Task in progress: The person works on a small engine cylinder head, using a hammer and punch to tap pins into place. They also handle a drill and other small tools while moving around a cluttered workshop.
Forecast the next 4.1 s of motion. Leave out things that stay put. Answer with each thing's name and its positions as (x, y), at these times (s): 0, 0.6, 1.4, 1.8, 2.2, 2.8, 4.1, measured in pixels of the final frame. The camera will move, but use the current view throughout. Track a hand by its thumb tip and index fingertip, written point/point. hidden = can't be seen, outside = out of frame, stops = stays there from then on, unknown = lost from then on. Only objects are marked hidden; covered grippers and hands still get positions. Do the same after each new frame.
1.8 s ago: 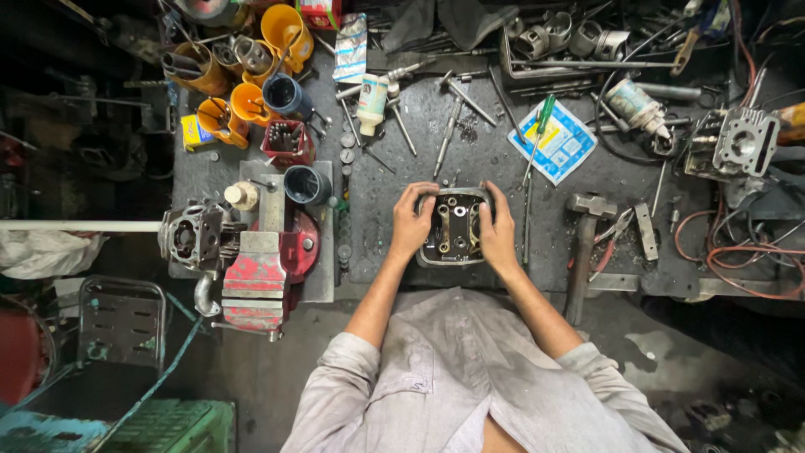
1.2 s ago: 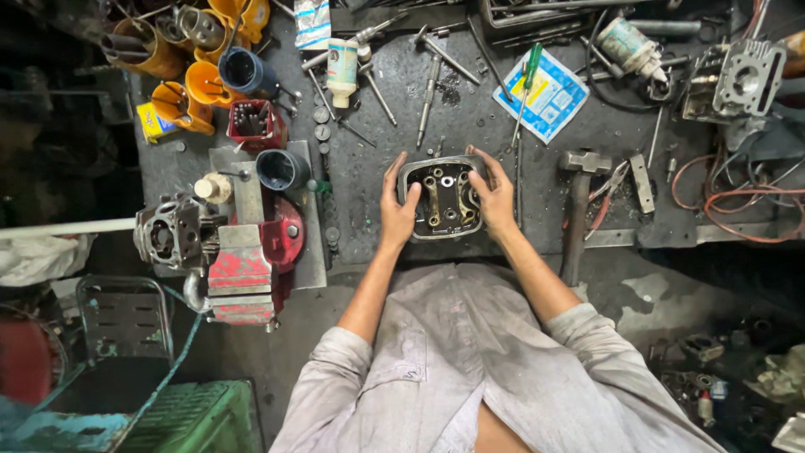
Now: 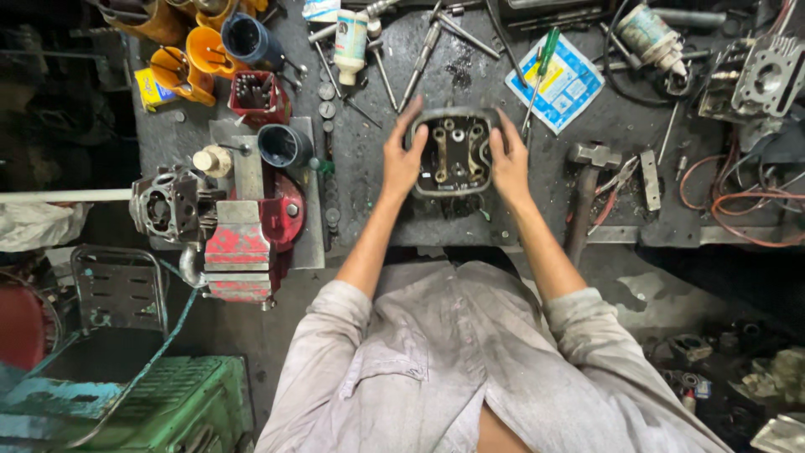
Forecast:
cylinder head with dark open top: (454, 154) (469, 144) (472, 145) (467, 186) (459, 192) (446, 201) (446, 201)
pair of thin engine valves: (361, 112) (361, 112) (361, 112) (361, 112) (361, 112) (367, 116) (431, 251)
left hand: (425, 127)/(418, 101) (438, 119)/(432, 95) (437, 120)/(443, 110) (435, 158)/(437, 146) (427, 166)/(430, 150) (366, 227)/(340, 200) (442, 269)/(437, 268)
right hand: (492, 130)/(496, 110) (507, 147)/(519, 109) (509, 141)/(523, 116) (506, 176)/(510, 156) (503, 172)/(507, 151) (349, 135)/(334, 106) (397, 279)/(382, 274)

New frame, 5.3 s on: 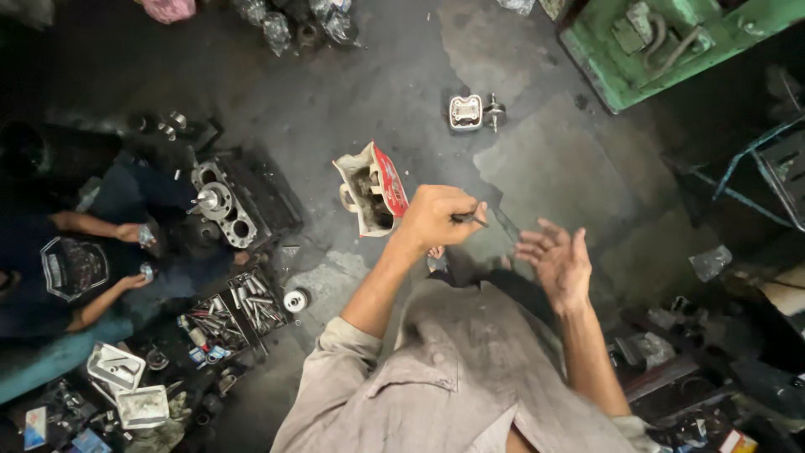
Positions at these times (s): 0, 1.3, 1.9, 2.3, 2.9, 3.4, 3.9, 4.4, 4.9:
pair of thin engine valves: (469, 219) outside outside outside outside outside outside outside outside
left hand: (483, 207)/(464, 214) outside outside outside outside outside outside outside outside
right hand: (582, 230)/(538, 220) outside outside outside outside outside outside outside outside

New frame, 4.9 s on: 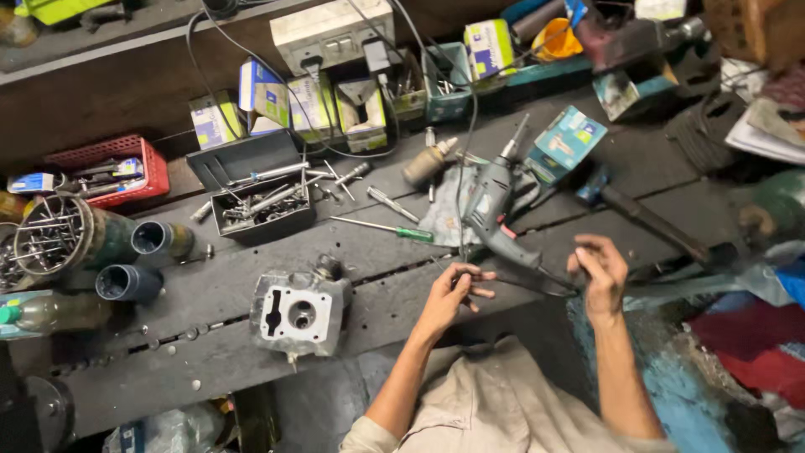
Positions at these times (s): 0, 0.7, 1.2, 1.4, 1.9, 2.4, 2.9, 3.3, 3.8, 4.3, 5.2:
pair of thin engine valves: (468, 278) (443, 271) (443, 291) (448, 300) (466, 252) (492, 233) (488, 240) (498, 246) (504, 275) (501, 267) (519, 300)
small metal valve guide: hidden hidden hidden hidden (518, 170) (560, 175) (541, 166) (523, 180) (515, 238) (511, 238) (524, 272)
left hand: (469, 276)/(480, 272) (454, 273)/(462, 264) (442, 296)/(445, 279) (453, 301)/(454, 289) (462, 266)/(467, 266) (478, 249)/(481, 254) (490, 244)/(490, 206) (457, 240)/(480, 262) (485, 303)/(488, 328) (480, 288)/(482, 318) (516, 314)/(511, 333)
right hand: (580, 251)/(577, 240) (435, 86)/(442, 80) (439, 81)/(437, 75) (443, 93)/(435, 81) (531, 166)/(518, 154) (577, 178)/(556, 168) (546, 164)/(526, 157) (527, 180)/(516, 176) (518, 233)/(503, 229) (519, 237)/(504, 232) (520, 290)/(518, 285)

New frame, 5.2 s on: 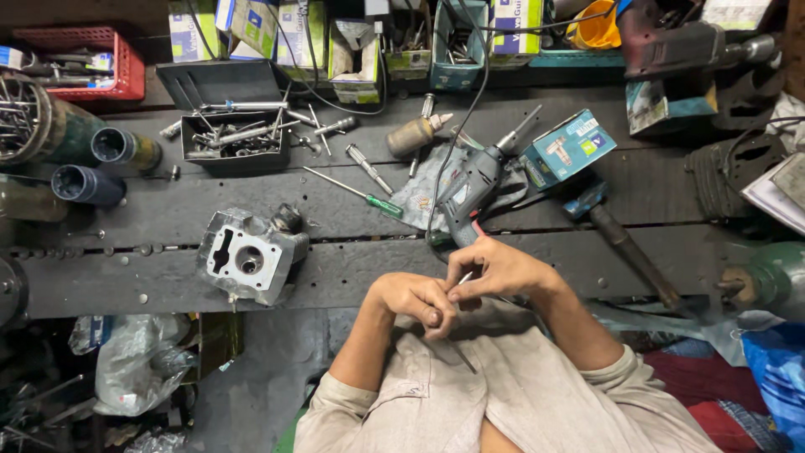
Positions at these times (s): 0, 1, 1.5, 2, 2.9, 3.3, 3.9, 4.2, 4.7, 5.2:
pair of thin engine valves: (447, 308) (427, 271) (440, 271) (429, 276) (446, 274) (447, 271) (449, 274) (440, 270) (425, 242) (455, 219)
small metal valve guide: (464, 279) (540, 211) stops
small metal valve guide: hidden hidden hidden hidden hidden hidden hidden hidden (531, 120) (520, 207)
green and white valve guide box: (516, 30) (516, 30) (516, 30) (513, 16) (500, 75) (499, 63) (510, 67) (513, 67) (510, 77) (510, 77)
left hand: (435, 323)/(431, 337) (422, 280)/(443, 266) (425, 281)/(449, 267) (410, 286)/(430, 274) (434, 279)/(456, 272) (436, 277)/(455, 272) (437, 279)/(456, 272) (426, 278)/(443, 270) (406, 262)/(419, 257) (414, 226)/(422, 232)
right hand: (453, 298)/(454, 291) (540, 207)/(549, 203) (506, 87)/(538, 56) (494, 40)/(548, 11) (517, 113)/(520, 24) (511, 36)/(514, 16) (493, 86)/(492, 76) (496, 84)/(493, 71) (530, 131)/(540, 112) (525, 213)/(530, 196)

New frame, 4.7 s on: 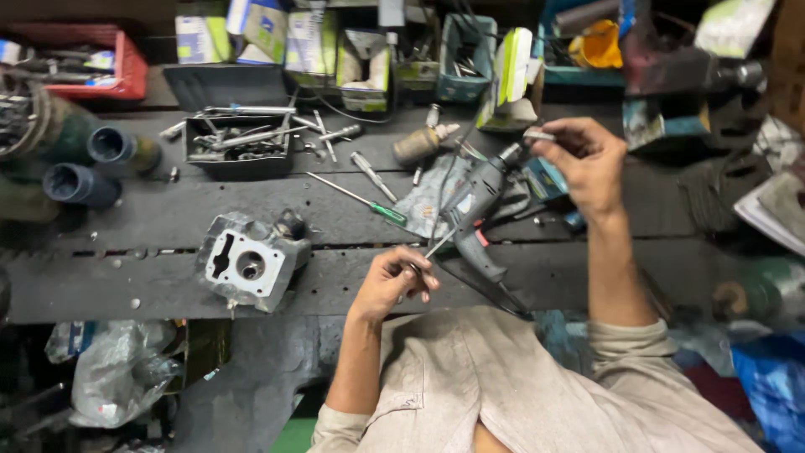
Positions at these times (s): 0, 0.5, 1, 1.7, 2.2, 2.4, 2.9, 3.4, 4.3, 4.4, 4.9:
pair of thin engine valves: (431, 252) (465, 229) (459, 239) (455, 240) (448, 243) (450, 244) (454, 256) (440, 229) (443, 231) (456, 240) (445, 240)
small metal valve guide: (538, 135) (530, 219) (507, 223) (494, 229) (487, 237) (489, 238) (467, 253) (448, 230) (417, 207) (440, 220) (430, 226)
left hand: (412, 271)/(425, 266) (425, 235)/(431, 242) (422, 247)/(428, 255) (415, 242)/(420, 253) (416, 239)/(417, 251) (416, 241)/(420, 255) (444, 252)/(448, 261) (422, 214)/(431, 211) (413, 223)/(426, 220) (440, 224)/(448, 231) (426, 232)/(432, 226)
right hand: (538, 145)/(547, 127) (534, 225)/(539, 208) (510, 229)/(522, 217) (501, 234)/(502, 221) (487, 243)/(487, 228) (485, 245)/(485, 229) (468, 258)/(468, 242) (449, 247)/(457, 233) (471, 281)/(457, 275) (470, 274)/(459, 268) (469, 278)/(449, 268)

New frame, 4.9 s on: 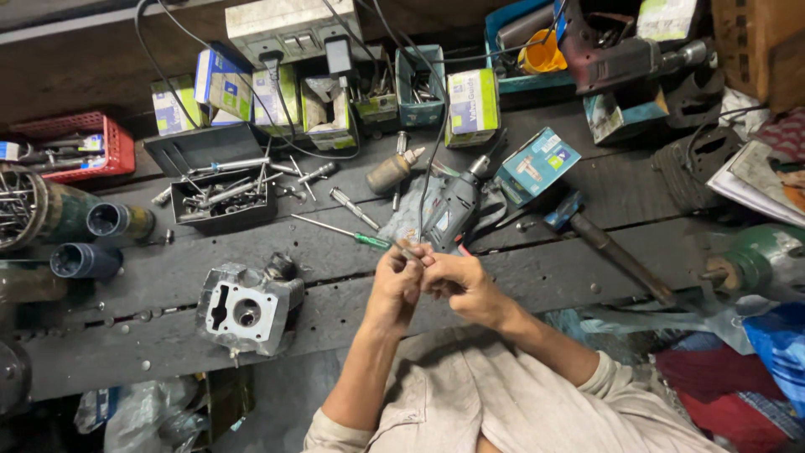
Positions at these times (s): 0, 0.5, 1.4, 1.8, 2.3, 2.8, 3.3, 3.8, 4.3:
pair of thin engine valves: (421, 262) (417, 259) (351, 247) (380, 249) (395, 274) (415, 258) (432, 307) outside outside
small metal valve guide: (523, 225) (523, 225) hidden hidden hidden (524, 225) (491, 240) (354, 415) outside
small metal valve guide: (405, 250) (402, 247) (347, 236) (371, 238) (383, 258) (410, 251) (419, 290) outside outside
green and white valve guide box: (472, 107) (472, 107) (467, 86) (468, 70) (467, 64) (467, 64) (467, 64) hidden hidden
left hand: (401, 257)/(409, 249) (403, 250)/(421, 244) (340, 242)/(351, 239) (373, 243)/(385, 240) (373, 258)/(389, 260) (411, 262)/(420, 252) (421, 296)/(432, 296) (357, 446)/outside outside
right hand: (452, 295)/(429, 289) (434, 274)/(428, 283) (451, 113)/(498, 76) (464, 123)/(484, 74) (503, 115)/(512, 103) (520, 231)/(526, 216) (502, 247)/(487, 243) (388, 417)/(352, 407) outside

